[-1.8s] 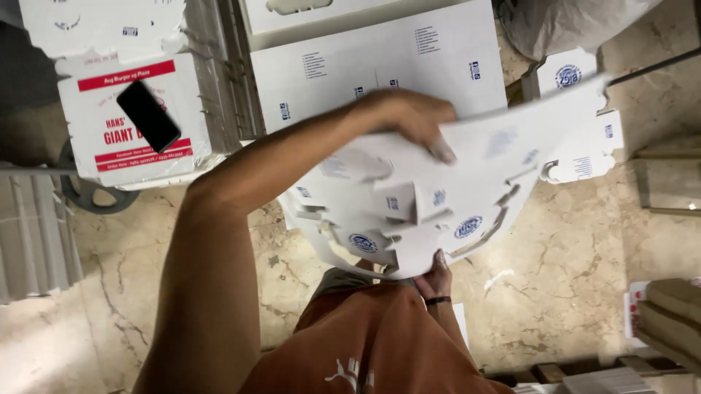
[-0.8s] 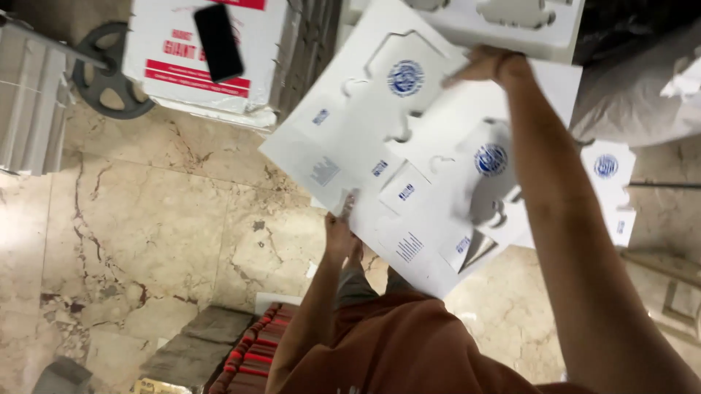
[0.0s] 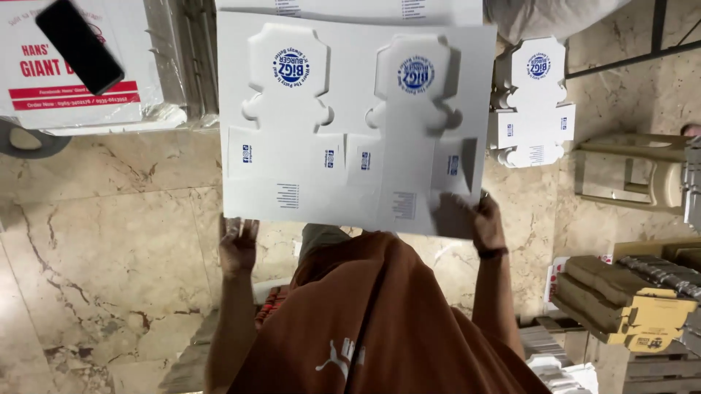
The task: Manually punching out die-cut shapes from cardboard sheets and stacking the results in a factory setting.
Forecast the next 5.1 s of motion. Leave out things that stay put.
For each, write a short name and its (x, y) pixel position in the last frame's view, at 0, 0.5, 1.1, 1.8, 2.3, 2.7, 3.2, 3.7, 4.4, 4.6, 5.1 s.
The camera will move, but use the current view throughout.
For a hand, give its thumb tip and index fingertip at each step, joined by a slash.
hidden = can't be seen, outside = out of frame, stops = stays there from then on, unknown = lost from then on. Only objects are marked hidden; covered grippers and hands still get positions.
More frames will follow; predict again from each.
bunch of white die-cut cardboard sheets: (353, 123) (349, 100) (370, 129) (283, 104) (338, 103) (346, 101) (349, 104) (350, 104) (341, 101) (345, 101) (348, 102)
white BigZ Burger box blank: hidden (364, 213) (364, 213) (447, 158) (568, 124) (536, 100) (533, 103) stops
bunch of white BigZ Burger box blanks: (410, 131) (408, 101) (415, 123) (408, 110) (402, 100) (402, 100) (402, 100) (402, 100) (404, 106) stops
bunch of white BigZ Burger box blanks: (288, 123) (287, 113) (296, 136) (290, 124) (286, 116) stops
left hand: (240, 225)/(229, 213) (248, 230)/(231, 200) (383, 207)/(382, 166) (366, 118)/(358, 112) (360, 193)/(388, 167) (371, 185)/(395, 163) (374, 184)/(397, 163) (372, 186)/(399, 165) (454, 148)/(410, 103) (461, 147)/(411, 98) (456, 145)/(413, 99)
right hand: (450, 198)/(454, 186) (462, 169)/(458, 167) (492, 163)/(474, 153) (464, 211)/(468, 210) (605, 157)/(617, 153) (564, 134)/(584, 135) (555, 138)/(573, 136) (577, 136)/(586, 141) (457, 172)/(449, 167) (456, 171)/(448, 178) (464, 173)/(459, 181)

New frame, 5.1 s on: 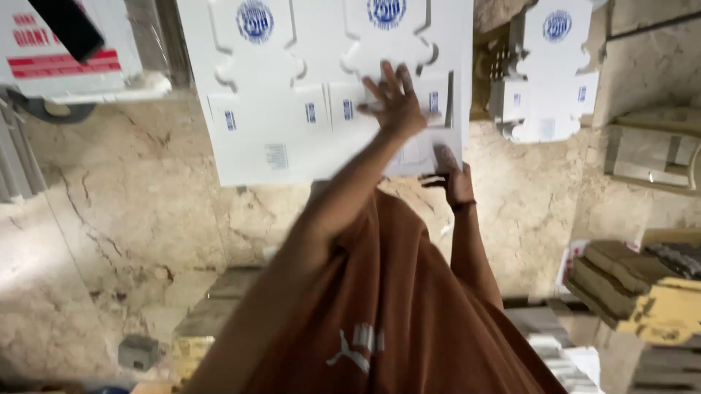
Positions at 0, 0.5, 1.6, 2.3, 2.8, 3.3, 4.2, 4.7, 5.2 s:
bunch of white die-cut cardboard sheets: (326, 71) (328, 81) (333, 86) (331, 76) (327, 75) (323, 75) (288, 64) (296, 65) (298, 80)
bunch of white BigZ Burger box blanks: (390, 77) (389, 86) (387, 95) (381, 83) (386, 74) (405, 80) (392, 78) (391, 74) (414, 75)
left hand: (441, 121)/(397, 69) (423, 142)/(404, 91) (347, 127)/(391, 108) (349, 136)/(391, 100) (384, 129)/(387, 104) (395, 74)/(394, 62) (279, 72)/(285, 88) (293, 76)/(312, 71) (273, 104)/(289, 92)
right hand: (446, 151)/(446, 159) (440, 157)/(434, 169) (363, 150)/(362, 146) (361, 156)/(358, 158) (478, 151)/(466, 150) (408, 163)/(408, 137) (414, 136)/(418, 137) (416, 134)/(420, 140) (449, 131)/(453, 138)

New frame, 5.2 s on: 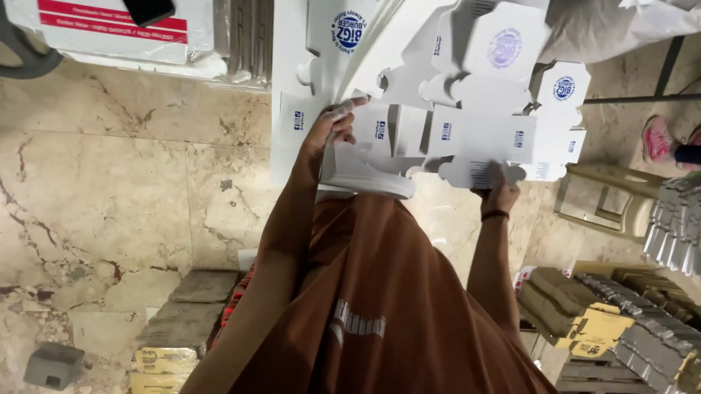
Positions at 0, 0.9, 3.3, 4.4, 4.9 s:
bunch of white die-cut cardboard sheets: (356, 88) (387, 87) (404, 80) (407, 86) (407, 94)
bunch of white BigZ Burger box blanks: (487, 109) (607, 116) (555, 119) stops
bunch of white BigZ Burger box blanks: (323, 88) (323, 88) (323, 88) (336, 86) (340, 92)
left hand: (350, 109)/(367, 101) (525, 137)/(499, 128) (291, 168)/(253, 167) (382, 133)/(348, 77) (372, 154)/(351, 96)
right hand: (503, 162)/(498, 168) (635, 146)/(625, 146) (571, 216)/(527, 219) (401, 166)/(399, 160) (389, 162)/(384, 158)

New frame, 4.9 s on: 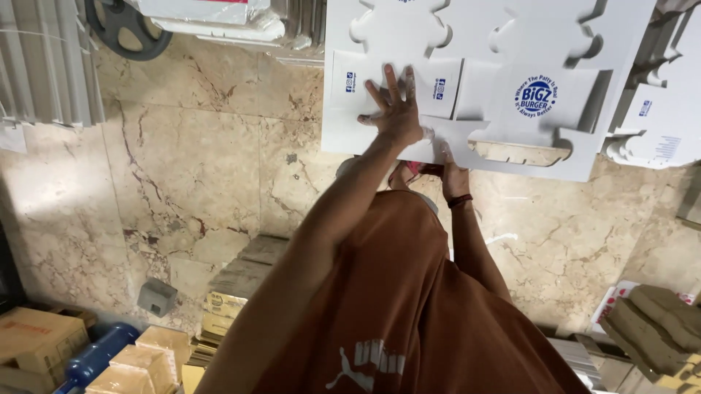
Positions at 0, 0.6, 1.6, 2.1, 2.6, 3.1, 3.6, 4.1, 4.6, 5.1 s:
bunch of white die-cut cardboard sheets: (471, 66) (463, 58) (461, 41) (455, 46) (440, 45) (471, 58) (474, 54) (468, 49) (478, 46) (470, 54)
bunch of white BigZ Burger box blanks: (396, 66) (391, 64) (392, 49) (401, 62) stops
left hand: (425, 134)/(406, 69) (403, 131)/(405, 75) (365, 121)/(397, 107) (354, 116)/(402, 109) (336, 83)/(334, 42) (337, 104)/(333, 99) (344, 87)/(330, 75) (333, 48)/(339, 69) (381, 48)/(380, 21) (364, 51)/(356, 10)
right hand: (443, 142)/(440, 139) (439, 147)/(436, 144) (367, 149)/(369, 137) (341, 145)/(322, 144) (360, 184)/(372, 173) (467, 128)/(477, 111) (447, 109)/(453, 112) (447, 102)/(450, 103) (446, 108)/(450, 104) (450, 111)/(451, 110)

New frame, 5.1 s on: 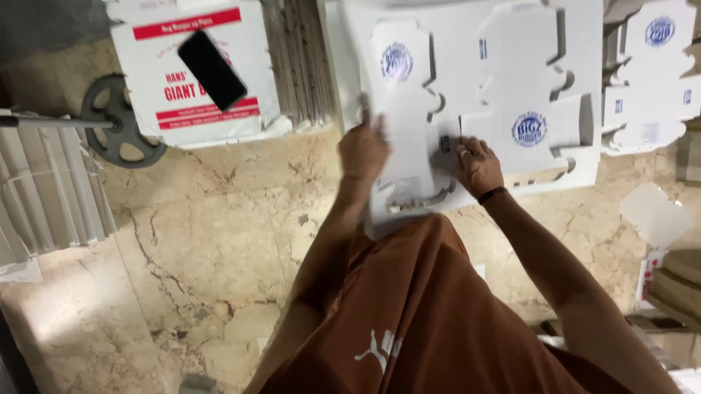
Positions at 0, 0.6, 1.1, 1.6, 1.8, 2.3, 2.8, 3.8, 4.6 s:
bunch of white die-cut cardboard sheets: (466, 107) (485, 111) (487, 121) (489, 118) (487, 108) (454, 97) (447, 97) (447, 97) (443, 92)
bunch of white BigZ Burger box blanks: (403, 120) (403, 120) (381, 128) (376, 129) (359, 137) (395, 236) (593, 243) (669, 74) (671, 70)
left hand: (382, 133)/(367, 103) (407, 86)/(409, 97) (425, 85)/(420, 87) (433, 75)/(432, 73) (427, 70)/(425, 65) (340, 106)/(344, 109) (348, 123)/(325, 106) (329, 130)/(311, 115) (338, 110)/(305, 89)
right hand: (458, 153)/(458, 151) (526, 204)/(514, 206) (410, 186)/(403, 180) (389, 199)/(412, 172) (399, 214)/(402, 200) (441, 256)/(455, 256) (614, 242)/(616, 251) outside (557, 81)/(580, 74)

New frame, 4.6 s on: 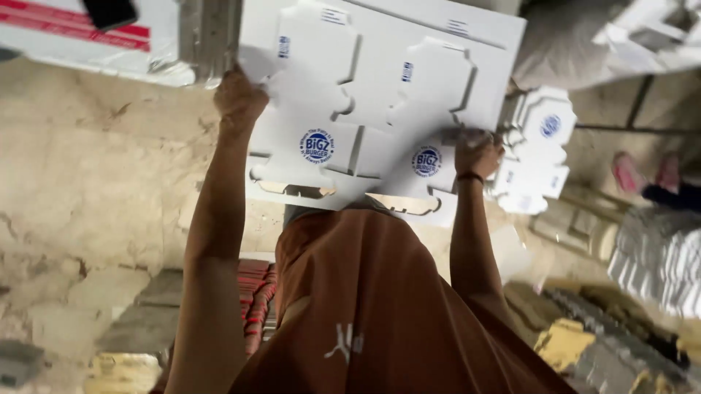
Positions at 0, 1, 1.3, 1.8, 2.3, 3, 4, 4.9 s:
bunch of white die-cut cardboard sheets: (370, 109) (366, 107) (377, 116) (378, 108) (386, 107) outside outside outside
left hand: (259, 89)/(227, 53) (245, 83)/(238, 77) (267, 90)/(231, 70) (269, 87)/(250, 76) (261, 97)/(251, 82) outside outside outside
right hand: (464, 135)/(483, 134) (465, 135)/(483, 130) (476, 134)/(483, 120) (479, 109)/(495, 105) (494, 118)/(508, 105) outside outside outside

